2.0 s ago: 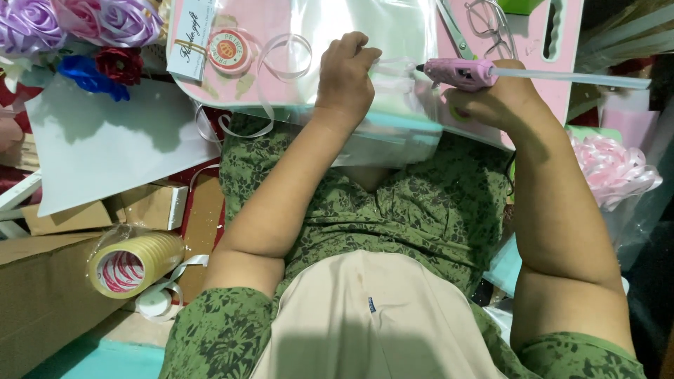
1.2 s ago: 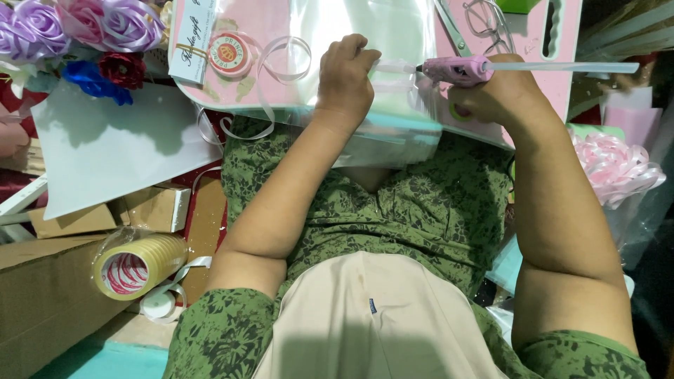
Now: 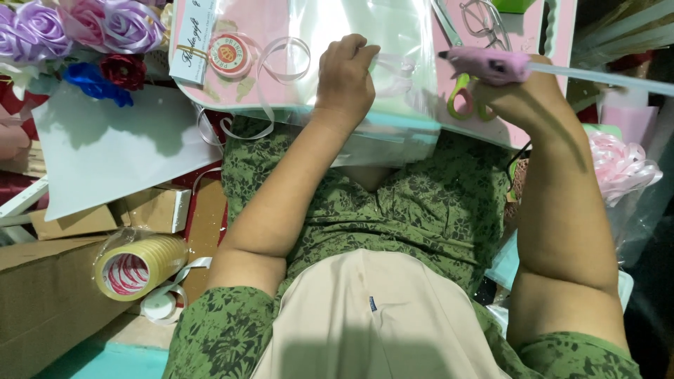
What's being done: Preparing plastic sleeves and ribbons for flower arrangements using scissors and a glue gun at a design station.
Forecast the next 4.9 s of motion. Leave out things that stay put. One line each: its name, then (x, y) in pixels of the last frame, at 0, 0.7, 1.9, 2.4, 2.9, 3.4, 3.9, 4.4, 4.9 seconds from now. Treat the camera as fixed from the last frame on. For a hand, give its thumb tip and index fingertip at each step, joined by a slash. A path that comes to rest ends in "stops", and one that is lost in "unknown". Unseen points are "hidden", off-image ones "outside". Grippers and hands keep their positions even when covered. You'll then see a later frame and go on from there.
pink glue gun: (493, 66) (599, 67) (544, 57) stops
left hand: (357, 67)/(375, 48) (422, 86)/(403, 16) (384, 71)/(400, 54) (391, 84)/(409, 82) (389, 87)/(404, 87) (379, 102)/(396, 102) (282, 91)/(281, 66) (289, 78)/(279, 61) (323, 200)/(303, 116)
right hand: (486, 97)/(454, 56) (548, 83)/(568, 68) (550, 85)/(570, 58) (539, 88)/(556, 60) (534, 89)/(554, 60) (539, 92)/(558, 59) (568, 102)/(596, 81) (391, 122)/(388, 128) (454, 78)/(451, 93)

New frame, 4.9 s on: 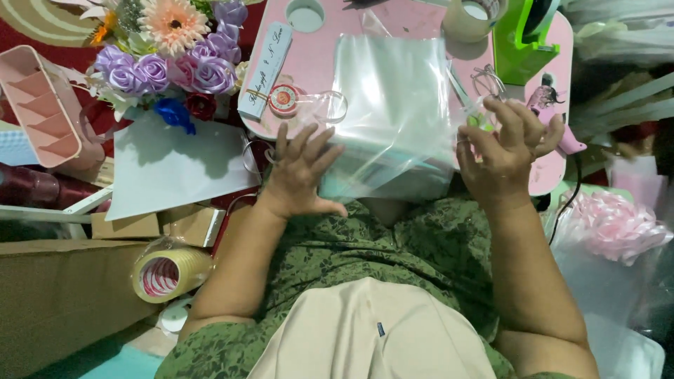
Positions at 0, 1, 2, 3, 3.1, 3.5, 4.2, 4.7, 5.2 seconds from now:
clear plastic sleeve with ribbon handle: (392, 132) (362, 160) (370, 170) (390, 159) (389, 157) (389, 136) stops
thin pale pink ribbon: (316, 105) (316, 105) (316, 105) (316, 105) (316, 105) (307, 145) (308, 175) (368, 158) (423, 167)
left hand: (349, 219)/(342, 145) (281, 171)/(282, 165) (316, 209)/(304, 194) (323, 176)/(324, 175) (328, 173)/(318, 156) (307, 169)/(304, 166) (283, 134)/(287, 118) (219, 84)/(220, 74) (318, 153)/(297, 179)
right hand: (466, 127)/(463, 138) (478, 170)/(496, 152) (412, 218)/(418, 188) (435, 199)/(442, 184) (411, 205)/(416, 188) (391, 212)/(389, 198) (339, 198)/(327, 212) (528, 220)/(515, 238) (595, 207)/(587, 193)

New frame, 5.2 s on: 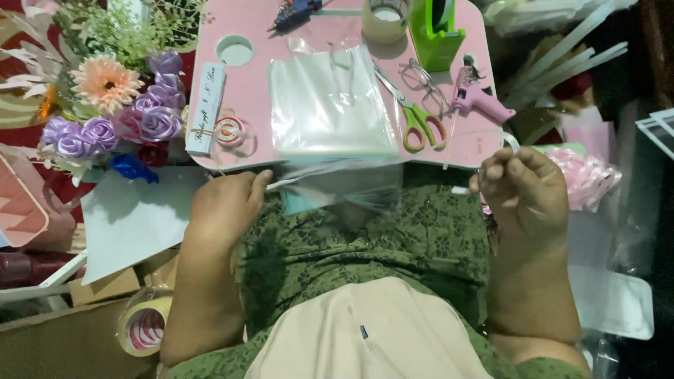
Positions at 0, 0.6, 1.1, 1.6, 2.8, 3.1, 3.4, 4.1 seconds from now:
thin pale pink ribbon: (353, 165) (406, 143) (395, 172) (379, 149) (375, 172) (389, 141) (384, 138) (382, 157)
left hand: (265, 174)/(252, 203) (379, 182)/(386, 156) (391, 217)/(389, 180) (363, 179)/(365, 173) (370, 177)/(382, 165) (359, 180)/(367, 163) (382, 196)/(372, 162) (370, 178)/(376, 168)
right hand: (511, 167)/(501, 156) (456, 162)/(444, 143) (474, 151)/(463, 130) (456, 143)/(444, 123) (395, 185)/(387, 161) (443, 155)/(441, 128) (418, 154)/(415, 127) (401, 156)/(402, 128)

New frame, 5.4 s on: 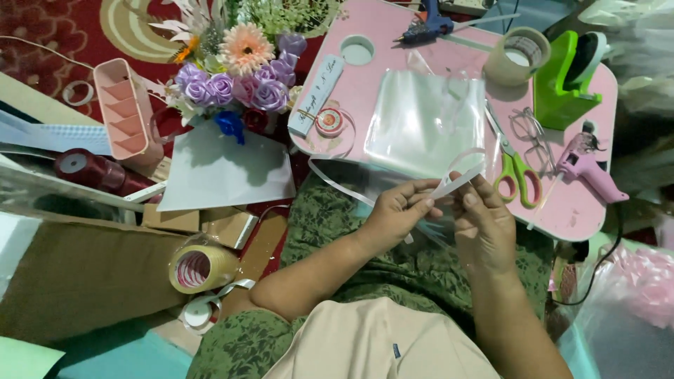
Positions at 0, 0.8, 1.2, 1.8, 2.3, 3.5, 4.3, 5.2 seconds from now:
thin pale pink ribbon: (453, 184) (445, 184) (445, 187) (450, 191) (456, 181) (471, 182) (461, 175) (391, 180)
left hand: (435, 199)/(443, 181) (428, 201)/(435, 179) (430, 204)/(434, 176) (431, 205)/(431, 203) (435, 195)/(435, 193) (436, 198)/(437, 197) (408, 172)/(411, 170) (392, 163)/(395, 159)
right hand: (467, 197)/(474, 171) (449, 204)/(458, 190) (447, 200)/(462, 189) (448, 195)/(471, 188) (457, 180)/(485, 174) (467, 185)/(498, 182) (470, 221)/(481, 209) (507, 184)/(532, 191)

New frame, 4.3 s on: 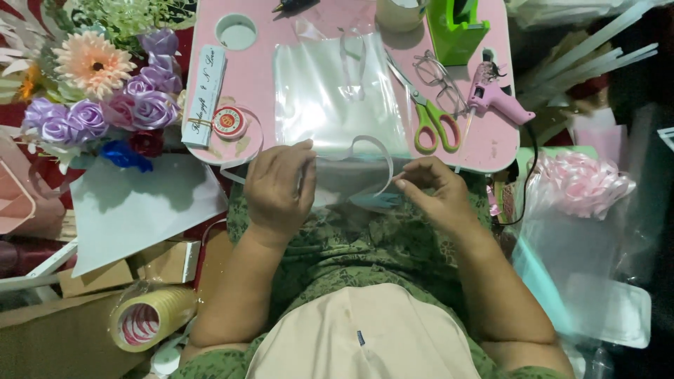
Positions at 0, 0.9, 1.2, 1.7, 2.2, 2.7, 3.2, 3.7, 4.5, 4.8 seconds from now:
green-handled scissors: (425, 107) (422, 109) (421, 108) (434, 141) (383, 239) (383, 240) (377, 244) (371, 243) (375, 238) (366, 240)
thin pale pink ribbon: (369, 142) (292, 173) (292, 175) (286, 176) (299, 184) (301, 205) (293, 207) (289, 211) (290, 208) (297, 212)
left hand: (311, 157)/(312, 154) (287, 154)/(288, 149) (284, 156)/(289, 151) (286, 154)/(293, 152) (304, 161)/(308, 161) (308, 183)/(315, 180) (298, 188)/(305, 184) (294, 190)/(300, 184) (293, 184)/(297, 182) (311, 189)/(307, 189)
right hand: (395, 183)/(401, 168) (425, 132)/(449, 132) (427, 132)/(450, 150) (438, 187)/(435, 174) (421, 290)/(390, 260) (431, 284)/(396, 272) (416, 278)/(393, 272) (401, 283)/(391, 271) (388, 274)/(385, 260) (397, 281)/(377, 268)

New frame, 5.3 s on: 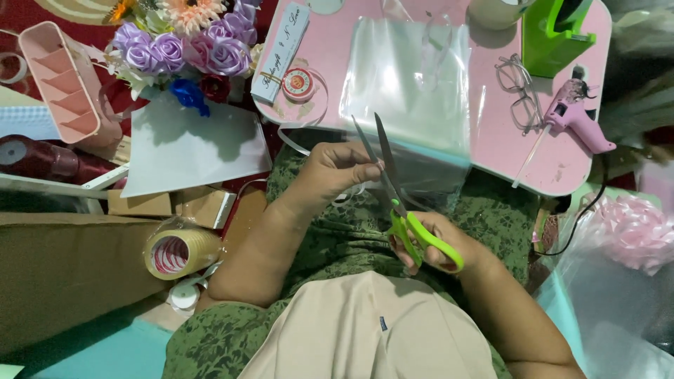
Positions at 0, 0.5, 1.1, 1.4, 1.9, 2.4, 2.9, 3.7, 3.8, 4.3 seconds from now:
green-handled scissors: (399, 211) (390, 199) (387, 197) (386, 198) (386, 193) (506, 122) (508, 110) (524, 111) stops
thin pale pink ribbon: (358, 187) (357, 188) (354, 193) (352, 194) (352, 197) (259, 146) (306, 155) (396, 168) (399, 169) (402, 161)
left hand: (388, 170)/(382, 169) (383, 172)/(380, 172) (385, 176)/(378, 178) (384, 177)/(378, 178) (384, 187)/(378, 183) (235, 98)/(239, 100) (300, 112)/(305, 106) (384, 112)/(395, 98) (387, 114)/(396, 100) (395, 121)/(398, 108)
right hand: (433, 260)/(397, 246) (424, 250)/(385, 235) (428, 252)/(376, 237) (426, 253)/(382, 237) (422, 246)/(381, 232) (502, 154)/(517, 150) (495, 137)/(505, 134) (395, 188)/(400, 162) (398, 186)/(405, 158) (405, 180)/(406, 179)

